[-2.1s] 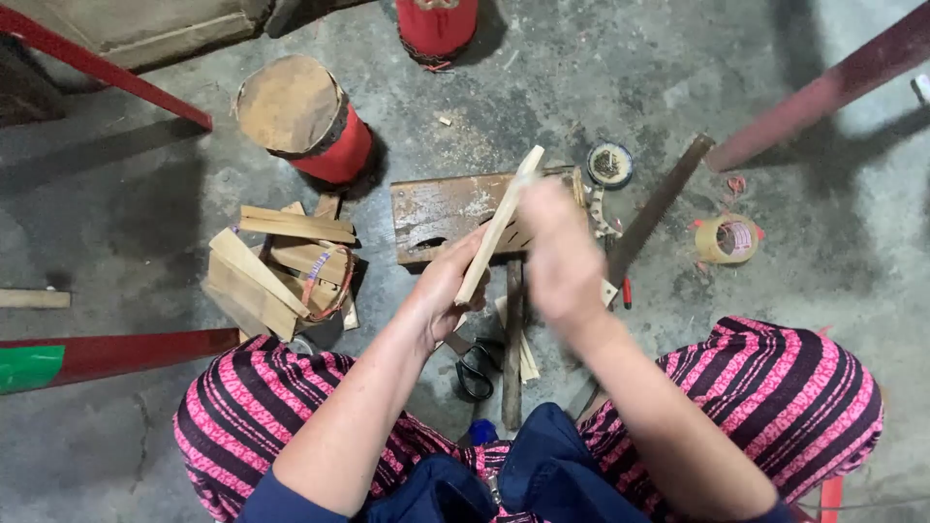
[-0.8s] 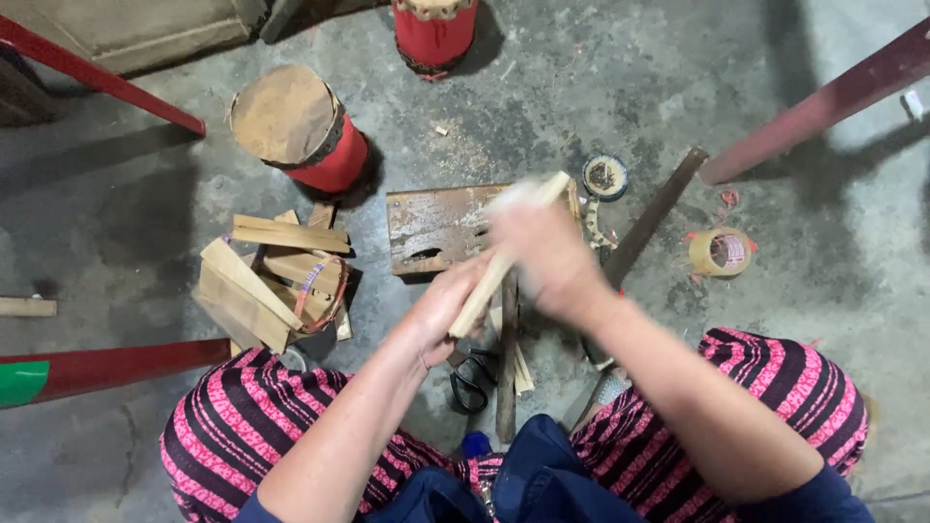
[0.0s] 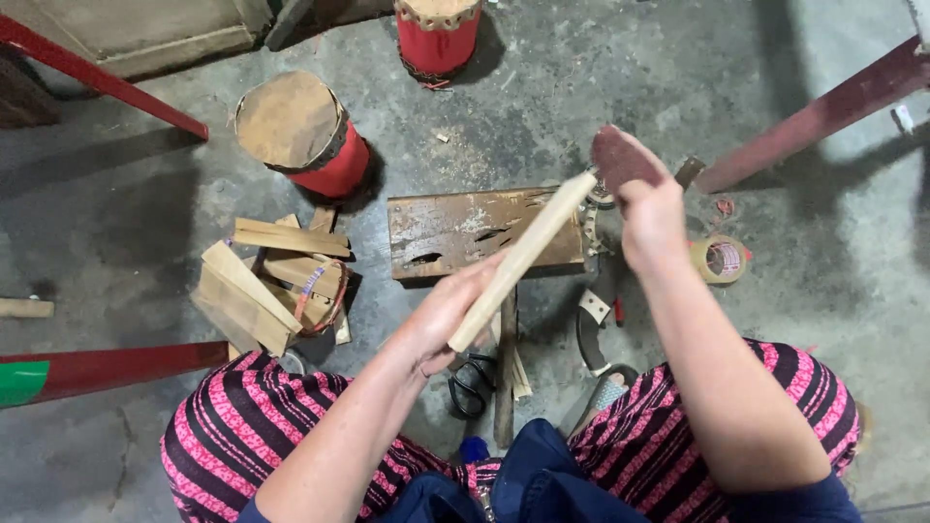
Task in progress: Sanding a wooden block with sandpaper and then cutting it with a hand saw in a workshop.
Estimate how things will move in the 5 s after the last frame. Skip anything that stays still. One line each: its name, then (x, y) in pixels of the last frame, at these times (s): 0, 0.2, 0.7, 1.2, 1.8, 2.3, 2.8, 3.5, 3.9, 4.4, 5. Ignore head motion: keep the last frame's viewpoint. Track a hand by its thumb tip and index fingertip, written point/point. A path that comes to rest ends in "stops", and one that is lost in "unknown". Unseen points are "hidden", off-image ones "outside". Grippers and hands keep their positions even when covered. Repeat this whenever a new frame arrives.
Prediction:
pale flat wooden slat: (522, 261) (491, 227) (497, 232) (503, 260) (514, 262) (507, 251) (522, 267) (534, 255) (531, 239) (523, 227) (518, 242)
maroon sandpaper with white backing: (622, 161) (620, 173) (609, 180) (548, 209) (555, 204) (532, 229) (613, 165) (609, 187) (631, 185) (507, 278) (558, 217)
left hand: (489, 267)/(506, 250) (467, 244)/(483, 226) (473, 247)/(489, 229) (488, 256)/(500, 235) (496, 267)/(509, 246) (485, 263)/(497, 254) (495, 277)/(516, 256) (484, 256)/(495, 233) (454, 236)/(490, 222) (450, 239)/(481, 227) (453, 247)/(489, 239)
right hand: (614, 191)/(609, 140) (622, 191)/(626, 131) (614, 197)/(615, 132) (547, 239)/(532, 207) (560, 234)/(543, 189) (508, 254)/(486, 227) (630, 196)/(607, 152) (603, 190)/(611, 166) (645, 180)/(643, 155) (491, 304)/(465, 277) (551, 238)/(541, 210)

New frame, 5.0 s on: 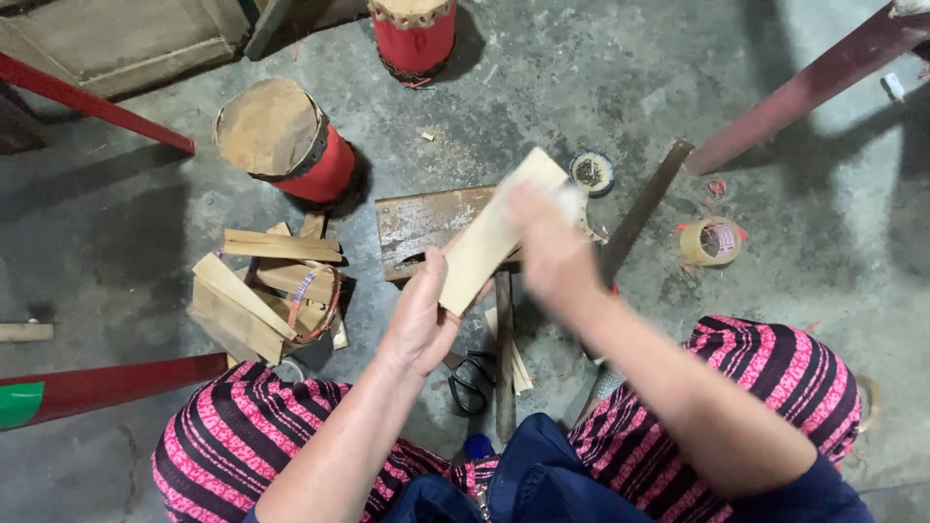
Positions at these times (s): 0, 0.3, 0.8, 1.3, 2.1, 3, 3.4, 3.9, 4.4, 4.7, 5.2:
pale flat wooden slat: (496, 232) (495, 225) (493, 236) (494, 222) (399, 262) (259, 295) (332, 269) (390, 271) (408, 290) (455, 264) (462, 237)
maroon sandpaper with white backing: (530, 203) (560, 160) (540, 166) (518, 228) (511, 217) (464, 68) (419, 206) (439, 242) (437, 253) (508, 136) (538, 112)
left hand: (430, 243)/(468, 232) (429, 242)/(461, 230) (485, 276)/(473, 224) (474, 269)/(476, 228) (358, 308)/(350, 259) (207, 380)/(209, 303) (346, 272)/(339, 199) (414, 263)/(423, 242) (402, 273)/(423, 255) (396, 255)/(422, 245) (449, 300)/(445, 220)
right hand: (526, 226)/(513, 199) (566, 175)/(549, 153) (563, 185)/(534, 161) (532, 207)/(507, 190) (522, 253)/(509, 222) (510, 82)/(495, 35) (471, 204)/(430, 179) (479, 256)/(442, 224) (460, 301)/(444, 237) (535, 169)/(511, 128) (550, 126)/(530, 118)

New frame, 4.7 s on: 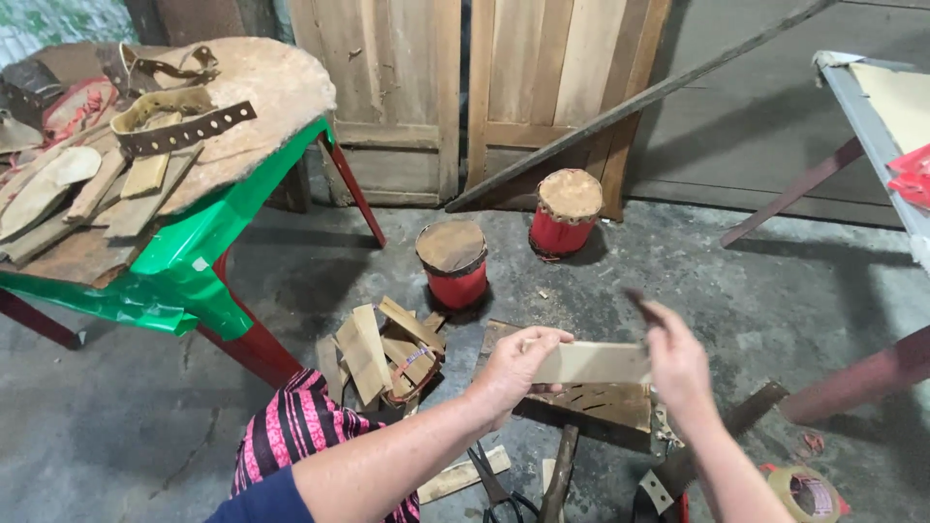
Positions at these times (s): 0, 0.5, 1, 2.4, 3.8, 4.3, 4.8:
pale flat wooden slat: (589, 363) (600, 347) (600, 343) (610, 331) (589, 377) (625, 418) (571, 389)
maroon sandpaper with white backing: (642, 308) (665, 305) (684, 309) (580, 353) (664, 311) (690, 297) (600, 333)
left hand: (554, 339)/(570, 343) (578, 384)/(590, 334) (586, 376)/(592, 338) (579, 383)/(599, 351) (515, 365)/(542, 351) (590, 438)/(606, 410) (563, 389)/(576, 375)
right hand: (656, 335)/(646, 305) (673, 316)/(658, 307) (690, 329)/(680, 296) (588, 402)/(575, 358) (686, 315)/(677, 291) (717, 303)/(715, 286) (612, 359)/(598, 327)

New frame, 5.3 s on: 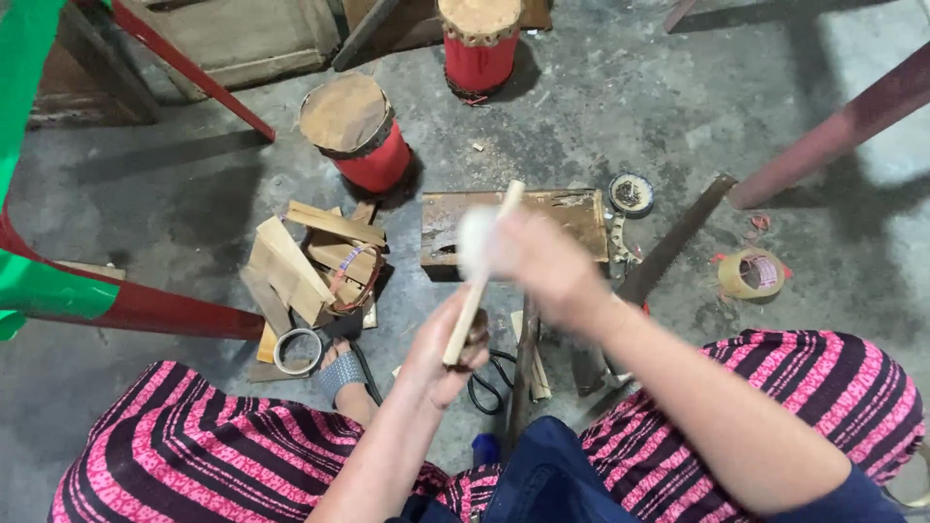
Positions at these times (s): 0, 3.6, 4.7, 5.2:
pale flat wooden slat: (481, 276) (603, 246) (505, 252) (510, 238)
maroon sandpaper with white backing: (481, 240) (683, 156) (552, 170) (491, 259)
right hand: (516, 264)/(485, 242) (686, 197)/(700, 152) (580, 222)/(562, 185) (508, 270)/(487, 247)

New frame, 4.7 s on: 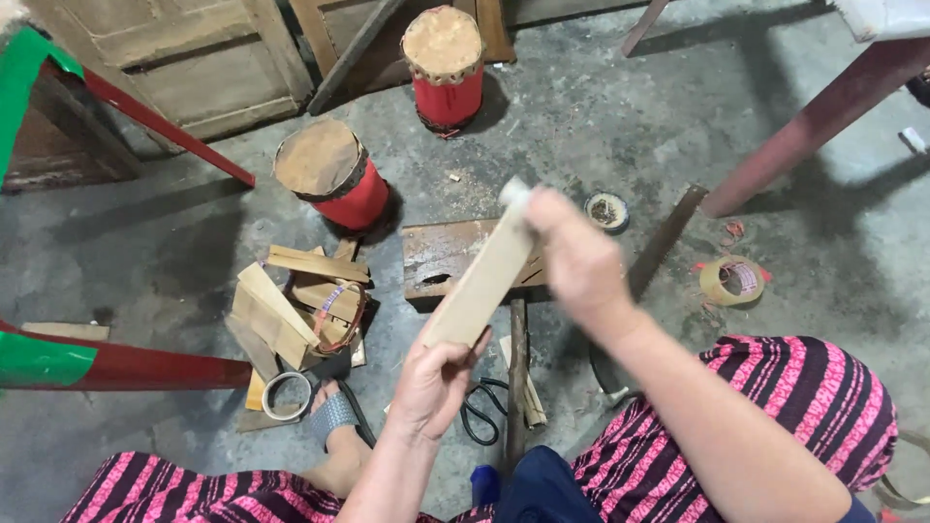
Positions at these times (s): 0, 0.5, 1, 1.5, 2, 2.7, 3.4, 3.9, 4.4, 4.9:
pale flat wooden slat: (482, 276) (487, 262) (491, 278) (499, 264) (511, 251) (499, 240) (500, 245) (509, 243) (512, 267) (513, 248)
maroon sandpaper with white backing: (517, 196) (468, 287) (563, 193) (533, 210) (481, 271) (462, 293) (562, 204) (457, 301) (519, 203) (611, 186)
left hand: (462, 356)/(461, 292) (464, 356)/(453, 294) (466, 348)/(450, 281) (473, 282)/(474, 247) (444, 277)/(470, 262) (428, 273)/(467, 257) (500, 295)/(479, 247) (509, 305)/(501, 258) (507, 307)/(501, 264) (492, 303)/(495, 271)
right hand: (550, 243)/(527, 210) (485, 296)/(463, 275) (582, 210)/(562, 194) (556, 241)/(520, 211) (512, 288)/(485, 265) (493, 306)/(468, 284) (580, 228)/(556, 188) (500, 306)/(464, 288) (542, 240)/(508, 213) (619, 211)/(614, 170)

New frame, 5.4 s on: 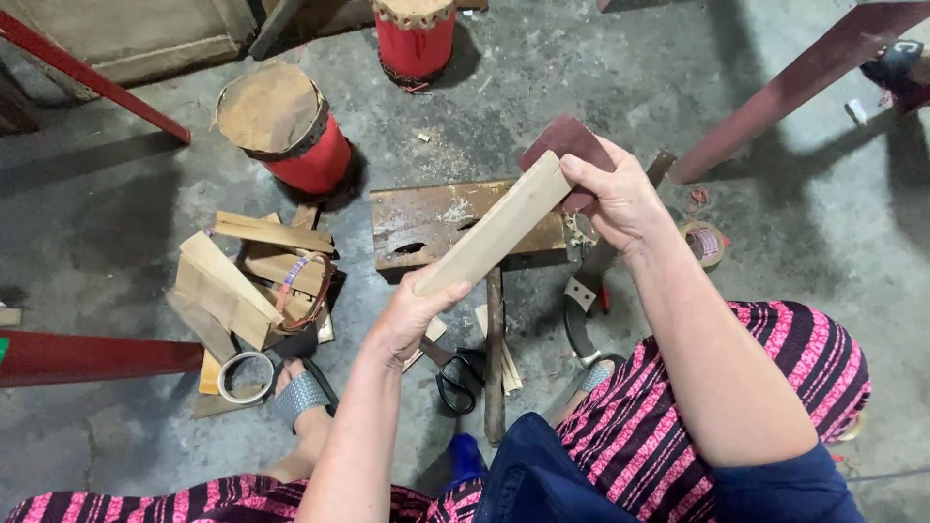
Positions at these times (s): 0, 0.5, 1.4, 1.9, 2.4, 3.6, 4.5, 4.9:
pale flat wooden slat: (494, 228) (524, 219) (459, 254) (464, 251) (470, 234) (509, 209) (488, 222) (497, 240)
maroon sandpaper with white backing: (568, 151) (592, 135) (481, 211) (488, 202) (505, 185) (591, 142) (497, 204) (528, 178)
left hand: (475, 281)/(468, 259) (500, 295)/(493, 270) (464, 262)/(472, 239) (472, 261)/(478, 248) (469, 253)/(475, 233) (470, 255)/(462, 214) (481, 271)/(473, 232) (484, 282)/(480, 238)
right hand: (559, 156)/(564, 140) (577, 145)/(586, 121) (487, 250)/(447, 226) (483, 248)/(445, 221) (521, 215)/(479, 182) (584, 145)/(589, 141) (520, 224)/(480, 190) (527, 191)/(504, 162)

